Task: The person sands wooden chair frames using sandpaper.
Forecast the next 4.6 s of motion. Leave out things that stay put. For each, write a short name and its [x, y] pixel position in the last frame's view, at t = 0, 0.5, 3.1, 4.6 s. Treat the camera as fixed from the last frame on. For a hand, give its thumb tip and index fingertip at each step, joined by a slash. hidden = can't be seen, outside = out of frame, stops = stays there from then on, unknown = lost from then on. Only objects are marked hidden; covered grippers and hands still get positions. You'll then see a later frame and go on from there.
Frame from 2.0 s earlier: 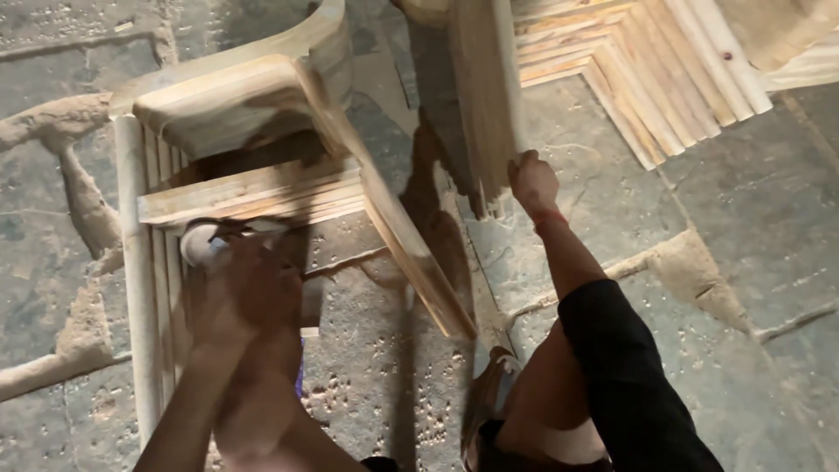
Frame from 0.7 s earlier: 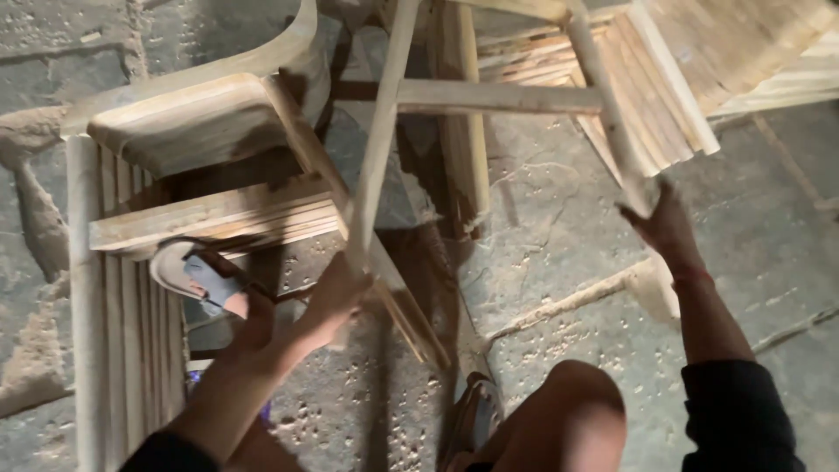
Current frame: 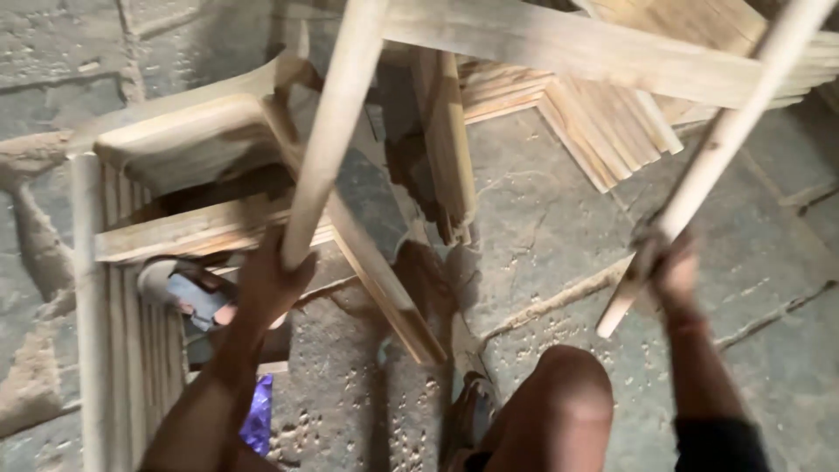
wooden chair side frame with curved armrest: [564, 46] [503, 188] [440, 185] [437, 177]
small gray sandpaper piece: hidden hidden [243, 441] [330, 209]
left hand: [316, 255]/[294, 225] [352, 245]/[325, 211] [255, 441]/[242, 442] [340, 211]/[329, 196]
right hand: [686, 235]/[658, 215] [622, 230]/[626, 230] [570, 135]/[564, 128] [578, 114]/[587, 109]

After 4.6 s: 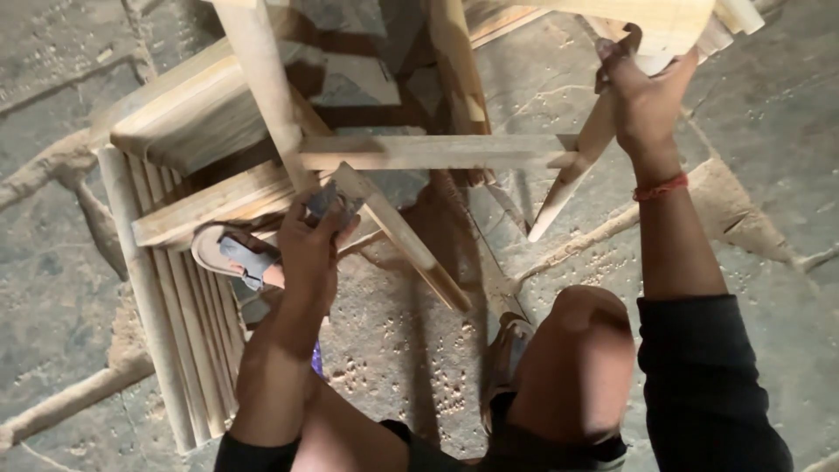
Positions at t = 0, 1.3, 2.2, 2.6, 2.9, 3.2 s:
wooden chair side frame with curved armrest: [439, 151] [424, 159] [411, 149] [398, 152] [402, 162] [432, 162]
small gray sandpaper piece: [328, 203] [600, 82] [603, 82] [597, 76] [541, 97] [436, 130]
left hand: [336, 205]/[326, 189] [593, 119]/[616, 87] [596, 112]/[621, 77] [573, 99]/[612, 71] [537, 121]/[551, 90] [412, 170]/[435, 112]
right hand: [607, 44]/[620, 36] [584, 62]/[590, 26] [572, 76]/[580, 51] [566, 77]/[569, 61] [555, 92]/[566, 85] [555, 90]/[571, 86]

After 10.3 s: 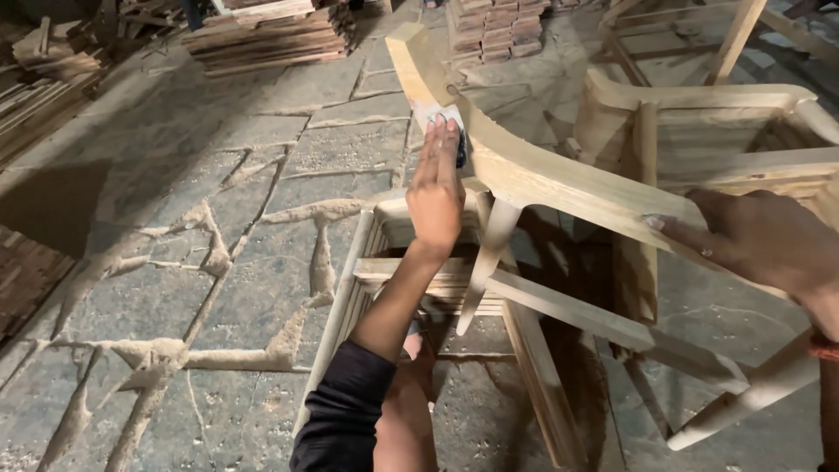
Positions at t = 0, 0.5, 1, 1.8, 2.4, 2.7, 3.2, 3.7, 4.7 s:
wooden chair side frame with curved armrest: [610, 325] [603, 325] [612, 330] [613, 301] [625, 300] [620, 301] [618, 301] [608, 297] [600, 294]
small gray sandpaper piece: [446, 131] [410, 112] [439, 142] [451, 92] [461, 50] [466, 45] [476, 107] hidden hidden
left hand: [440, 161]/[450, 121] [394, 148]/[405, 101] [419, 176]/[433, 136] [445, 74]/[454, 64] [454, 74]/[447, 43] [436, 69]/[445, 60] [441, 110]/[445, 100] [420, 71]/[424, 59] [400, 59]/[410, 47]
right hand: [666, 229]/[700, 216] [672, 234]/[666, 222] [653, 225]/[684, 214] [637, 198]/[676, 204] [637, 199]/[680, 202] [636, 200]/[677, 198] [634, 197]/[674, 199] [629, 197]/[664, 188] [623, 197]/[665, 198]

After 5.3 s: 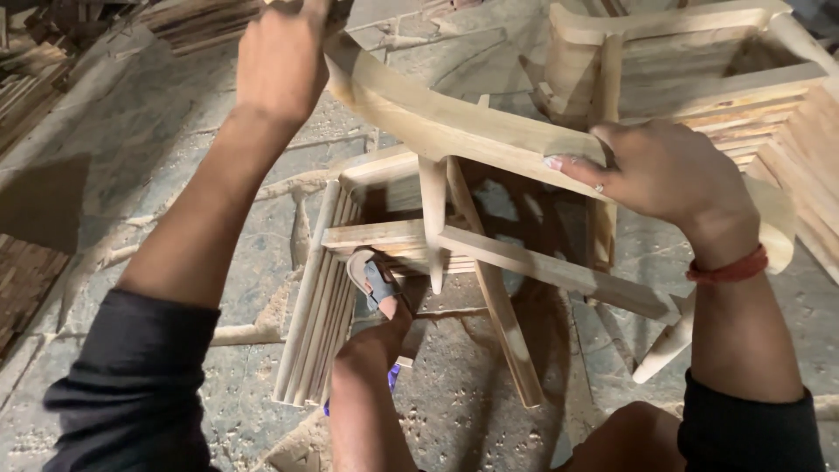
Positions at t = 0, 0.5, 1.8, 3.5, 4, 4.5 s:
small gray sandpaper piece: [337, 13] [369, 49] hidden [344, 114] [371, 134] [417, 163]
left hand: [309, 42]/[325, 8] [342, 66]/[358, 34] [318, 52]/[338, 25] [340, 115]/[340, 103] [371, 141]/[370, 126] [405, 181]/[400, 160]

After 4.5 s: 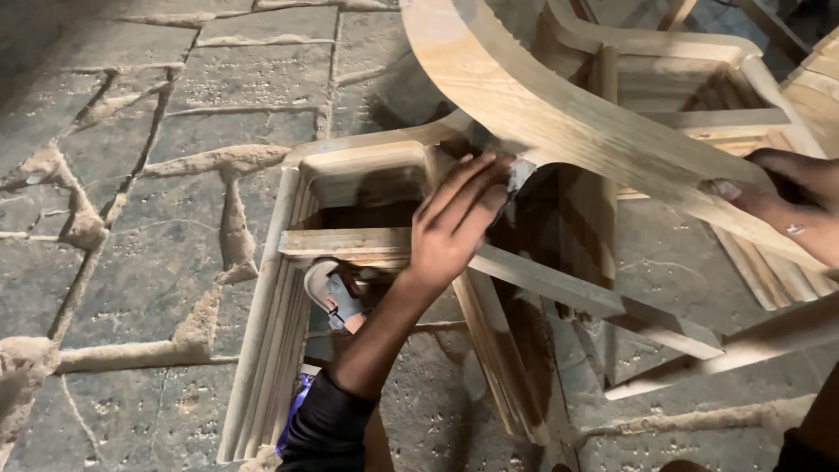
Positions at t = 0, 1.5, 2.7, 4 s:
left hand: [485, 194]/[498, 170] [499, 206]/[509, 192] [505, 197]/[513, 175] [487, 196]/[505, 160]

